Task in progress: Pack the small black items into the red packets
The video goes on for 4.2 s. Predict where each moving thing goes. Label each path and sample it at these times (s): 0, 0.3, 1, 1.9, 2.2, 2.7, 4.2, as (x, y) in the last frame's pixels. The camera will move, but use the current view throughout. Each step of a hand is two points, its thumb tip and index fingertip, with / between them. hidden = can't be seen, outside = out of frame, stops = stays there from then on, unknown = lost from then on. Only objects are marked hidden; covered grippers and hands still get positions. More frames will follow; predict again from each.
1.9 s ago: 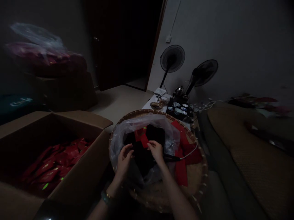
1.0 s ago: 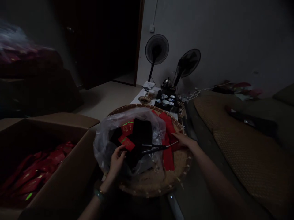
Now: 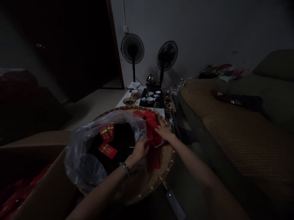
stack of red packets: (154, 158) (154, 158) (153, 159) (147, 132) (116, 143) (96, 143) (82, 149)
black corded heat sealer: (142, 147) (146, 148) (145, 149) (124, 156) stops
left hand: (147, 145)/(151, 141) (142, 145)/(146, 142) (145, 144)/(147, 143) (135, 141)/(136, 138) (111, 138)/(120, 140) (100, 137)/(100, 134) (98, 161)/(102, 161)
right hand: (162, 139)/(155, 131) (157, 145)/(151, 134) (151, 146)/(148, 138) (152, 129)/(152, 124) (127, 145)/(124, 145) (104, 146)/(105, 137) (108, 152)/(110, 144)

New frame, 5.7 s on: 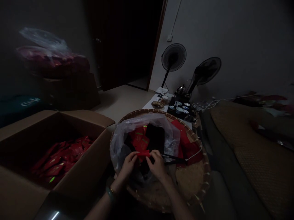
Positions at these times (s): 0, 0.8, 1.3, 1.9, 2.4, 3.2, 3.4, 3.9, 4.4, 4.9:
red foil packet: (143, 153) (147, 160) (145, 155) (143, 149) stops
handful of black tea leaves: hidden hidden hidden hidden hidden (156, 142) (155, 144) (155, 142) (152, 147) (150, 149)
left hand: (139, 155)/(140, 153) (139, 159)/(143, 149) (148, 157)/(152, 152) (139, 151)/(141, 150) (137, 151)/(145, 149) (139, 154)/(146, 152) (140, 153)/(147, 149) (140, 153)/(145, 150) stops
right hand: (147, 156)/(146, 157) (147, 160)/(146, 163) (149, 160)/(145, 159) (148, 150)/(145, 149) (152, 152)/(150, 142) (154, 142)/(155, 140) (154, 142)/(155, 140) (159, 139)/(156, 138) (155, 141)/(150, 141) (153, 155)/(147, 148)

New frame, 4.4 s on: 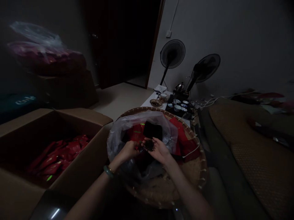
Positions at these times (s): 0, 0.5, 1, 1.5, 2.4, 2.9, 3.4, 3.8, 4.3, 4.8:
red foil packet: (138, 147) (139, 148) (139, 152) (139, 147) (138, 152) (139, 153) (142, 155) (142, 156) (146, 152) (145, 153)
handful of black tea leaves: (149, 145) (146, 147) (143, 148) hidden hidden hidden hidden hidden hidden hidden
left hand: (138, 151)/(141, 150) (138, 152)/(143, 150) (138, 153)/(144, 147) (136, 152)/(140, 145) (136, 155)/(143, 153) (137, 154)/(143, 151) (142, 151)/(141, 151) (146, 151)/(142, 152) (146, 162)/(143, 162) (150, 157)/(149, 154)
right hand: (152, 139)/(147, 139) (150, 153)/(144, 146) (147, 151)/(143, 148) (151, 150)/(146, 147) (149, 151)/(148, 149) (143, 156)/(141, 151) (147, 150)/(146, 148) (146, 148)/(145, 146) (150, 141)/(150, 143) (154, 149)/(153, 142)

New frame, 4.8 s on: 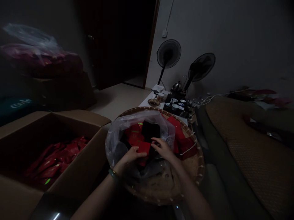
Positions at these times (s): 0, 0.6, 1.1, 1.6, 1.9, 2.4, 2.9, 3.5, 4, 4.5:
red foil packet: (143, 152) (145, 149) (153, 149) (153, 151) (152, 151) (151, 148) (153, 152) (146, 148) (145, 153) (107, 132)
black corded heat sealer: (168, 155) (167, 146) (166, 141) (162, 140) (162, 140) (164, 137) (161, 139) (162, 149) (167, 153) (167, 153)
left hand: (148, 155)/(147, 153) (150, 152)/(149, 151) (158, 151)/(157, 150) (153, 148)/(155, 147) (151, 145)/(151, 149) (149, 145)/(149, 147) (152, 147)/(151, 148) (144, 144)/(143, 146) (144, 144)/(144, 147) (115, 136)/(117, 134)
right hand: (152, 147)/(150, 141) (163, 152)/(160, 144) (158, 145)/(155, 140) (157, 143)/(155, 140) (156, 143)/(155, 140) (158, 141)/(157, 136) (155, 142)/(153, 139) (156, 150)/(155, 143) (147, 148)/(146, 147) (144, 144)/(143, 142)

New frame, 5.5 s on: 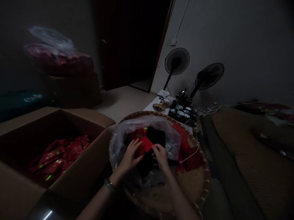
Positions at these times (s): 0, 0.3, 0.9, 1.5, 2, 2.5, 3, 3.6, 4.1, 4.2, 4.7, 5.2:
red foil packet: (146, 144) (145, 149) (147, 163) (151, 155) (150, 158) (146, 154) stops
handful of black tea leaves: hidden hidden hidden hidden hidden hidden hidden hidden (156, 137) (158, 137) (157, 142) (157, 145)
left hand: (143, 155)/(143, 143) (146, 153)/(148, 154) (148, 155)/(145, 161) (147, 158)/(148, 160) (147, 162)/(148, 153) (148, 154)/(149, 154) (141, 154)/(146, 155) (141, 156)/(146, 157) (141, 157)/(146, 154) stops
right hand: (152, 146)/(151, 150) (154, 149)/(154, 144) (152, 154)/(148, 148) (151, 157)/(150, 156) (151, 161)/(147, 163) (149, 164)/(145, 162) (156, 144)/(152, 138) (153, 142)/(151, 133) (155, 140)/(155, 135) (156, 139)/(156, 135) (160, 141)/(157, 138) (159, 143)/(156, 141)

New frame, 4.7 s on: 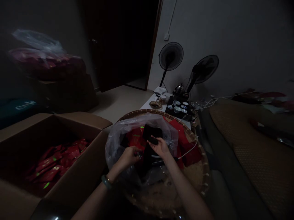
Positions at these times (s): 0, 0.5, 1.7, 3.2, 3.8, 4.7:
handful of black tea leaves: (153, 141) (153, 144) (148, 148) (146, 157) (144, 161) hidden
right hand: (156, 139)/(153, 137) (155, 141)/(152, 140) (150, 142)/(145, 143) (148, 164)/(143, 159) (146, 165)/(143, 165) (143, 164)/(141, 163)

